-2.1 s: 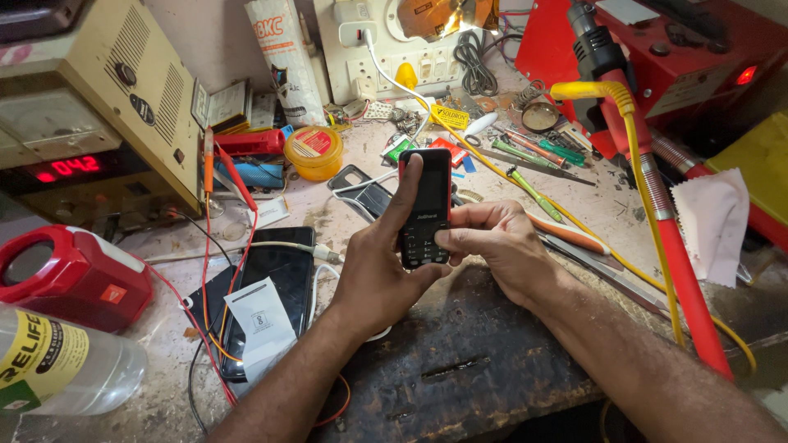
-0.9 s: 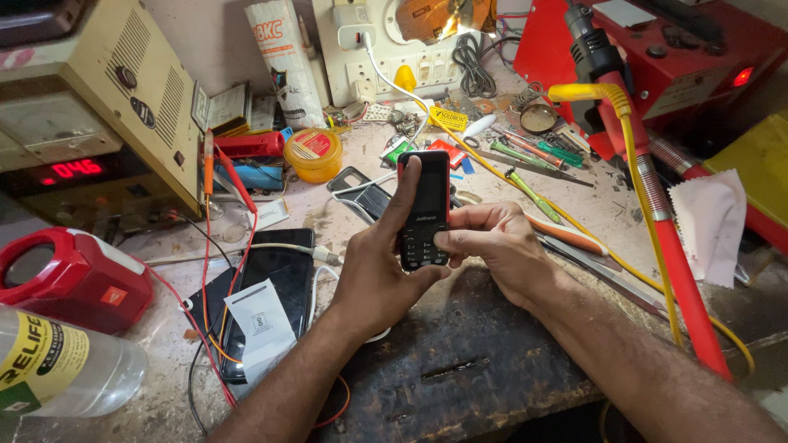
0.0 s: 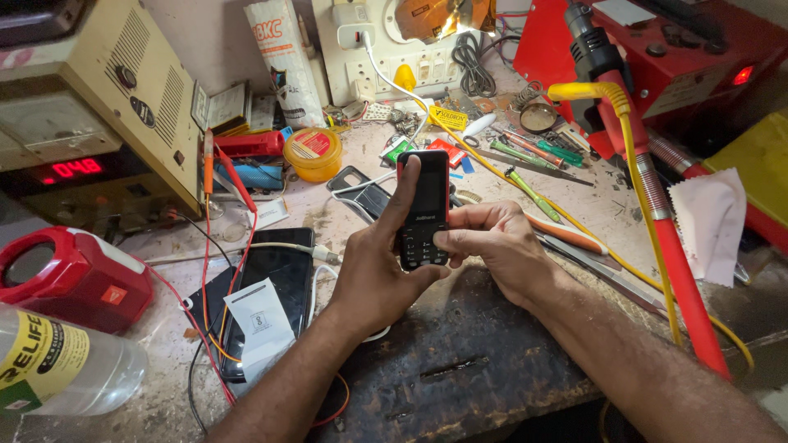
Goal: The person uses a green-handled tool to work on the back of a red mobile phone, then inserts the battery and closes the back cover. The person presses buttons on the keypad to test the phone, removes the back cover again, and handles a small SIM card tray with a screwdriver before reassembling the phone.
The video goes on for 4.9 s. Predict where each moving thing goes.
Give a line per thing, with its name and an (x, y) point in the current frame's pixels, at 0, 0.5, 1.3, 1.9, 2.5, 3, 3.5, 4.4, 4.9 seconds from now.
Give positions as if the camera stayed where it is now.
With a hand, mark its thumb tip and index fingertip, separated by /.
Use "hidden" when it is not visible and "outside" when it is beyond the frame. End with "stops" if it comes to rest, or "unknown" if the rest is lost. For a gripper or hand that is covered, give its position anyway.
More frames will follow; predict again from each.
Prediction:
left hand: (446, 272)/(405, 156) (443, 273)/(403, 157) (443, 270)/(403, 158) (442, 271)/(404, 157) (444, 270)/(404, 156) (444, 272)/(404, 156) (444, 272)/(404, 158) (413, 226)/(424, 199) (434, 242)/(423, 203)

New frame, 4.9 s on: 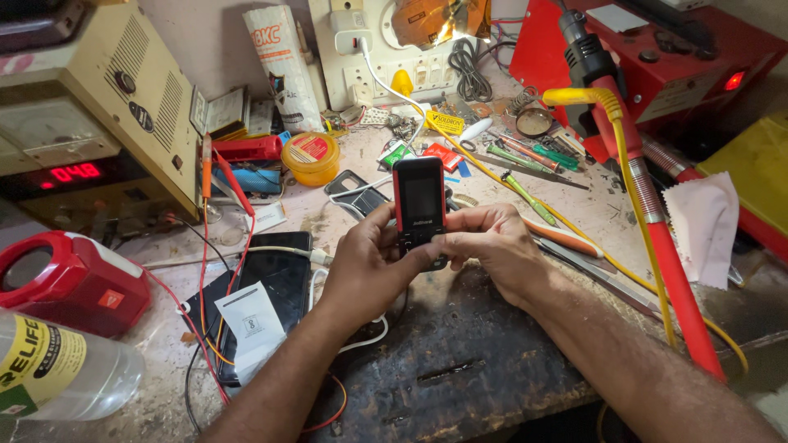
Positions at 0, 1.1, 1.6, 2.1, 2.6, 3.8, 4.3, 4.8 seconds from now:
red and black keypad phone: (420, 214) (395, 214) (393, 221) (466, 286) (462, 266) (428, 260) stops
red phone battery: hidden hidden (432, 243) (510, 190) (492, 190) stops
left hand: (435, 247)/(424, 208) (412, 216)/(409, 193) (395, 222)/(407, 215) (459, 320)/(453, 232) (460, 299)/(450, 229) (345, 185)/(354, 174) (283, 167)/(284, 151) (387, 202)/(384, 195)
right hand: (442, 241)/(431, 236) (413, 287)/(409, 203) (419, 262)/(451, 219) (512, 189)/(519, 173) (487, 170)/(500, 165) outside unknown

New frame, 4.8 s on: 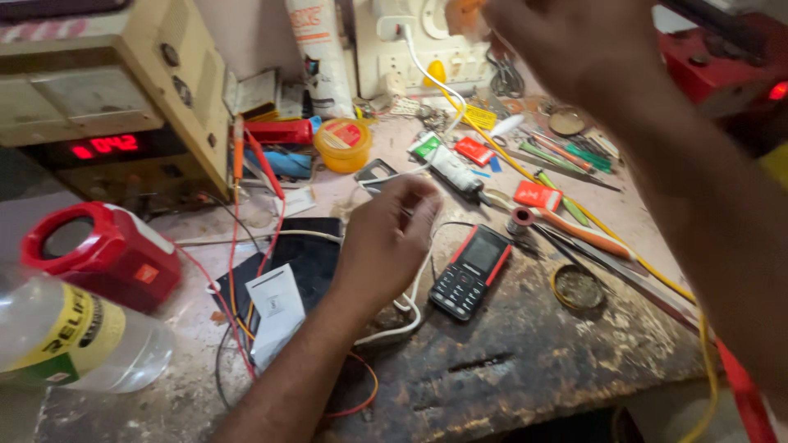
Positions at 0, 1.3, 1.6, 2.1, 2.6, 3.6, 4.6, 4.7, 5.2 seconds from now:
small white plastic piece: hidden (573, 277) (543, 284) (530, 302) (539, 319) (567, 271) (567, 274) (567, 273) (579, 262)
left hand: (437, 207)/(431, 199) (514, 309)/(475, 255) (525, 282)/(526, 249) (528, 317)/(536, 289) (518, 318)/(521, 307) (477, 243)/(478, 225) (475, 240)/(474, 228) (476, 241)/(475, 230) (481, 243)/(485, 230)
right hand: (521, 32)/(517, 17) (579, 289)/(579, 275) (558, 299)/(552, 279) (546, 312)/(535, 300) (544, 326)/(532, 314) (575, 276)/(575, 257) (573, 277)/(576, 263) (575, 277)/(577, 262) (590, 267)/(587, 252)

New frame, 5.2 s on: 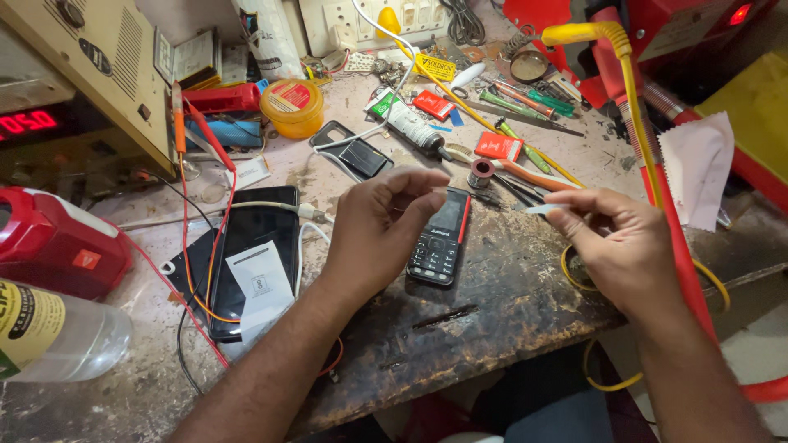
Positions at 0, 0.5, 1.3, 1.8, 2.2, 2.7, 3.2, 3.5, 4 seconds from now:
small white plastic piece: (542, 209) (498, 199) (473, 202) hidden hidden hidden hidden hidden hidden
black phone back cover: (352, 153) (352, 153) (352, 153) (352, 153) (352, 153) (362, 134) (324, 173) stops
left hand: (439, 198)/(443, 185) (452, 207)/(458, 189) (455, 213)/(461, 195) (183, 98)/(229, 92) (120, 98)/(180, 88) (235, 89)/(253, 92) (263, 97)/(276, 100) (341, 131)/(325, 116) (386, 155)/(388, 153)
right hand: (552, 214)/(550, 198) (520, 203)/(508, 183) (484, 202)/(482, 188) (343, 82)/(341, 72) (328, 95)/(331, 91) (381, 139)/(391, 131) (355, 164)/(369, 155) (368, 154)/(378, 149) (508, 139)/(512, 122)

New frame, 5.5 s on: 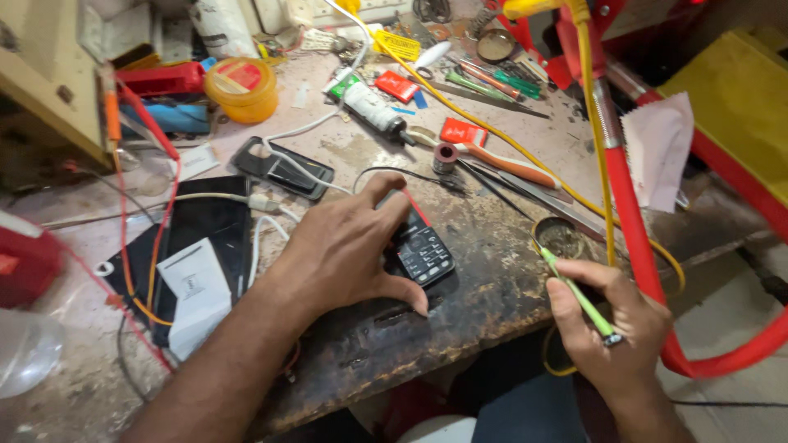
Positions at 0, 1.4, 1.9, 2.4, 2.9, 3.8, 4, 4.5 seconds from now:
red and black keypad phone: (414, 240) (410, 234) (399, 227) stops
light green screwdriver: (580, 297) hidden (545, 164) stops
orange and silver screwdriver: (490, 80) hidden (457, 206) (543, 333) (536, 338) (534, 261) (534, 260) (516, 302)
left hand: (425, 315)/(396, 204) (426, 282)/(416, 197) (401, 189)/(399, 186) (448, 280)/(448, 280) (441, 231)/(430, 238) (285, 140)/(303, 111) (287, 137)/(298, 106) (302, 124)/(306, 114)
right hand: (554, 283)/(568, 263) (511, 87)/(513, 81) (491, 234)/(504, 213) (508, 324)/(512, 305) (512, 332)/(525, 320) (517, 255)/(526, 241) (521, 259)/(527, 244) (498, 296)/(502, 277)

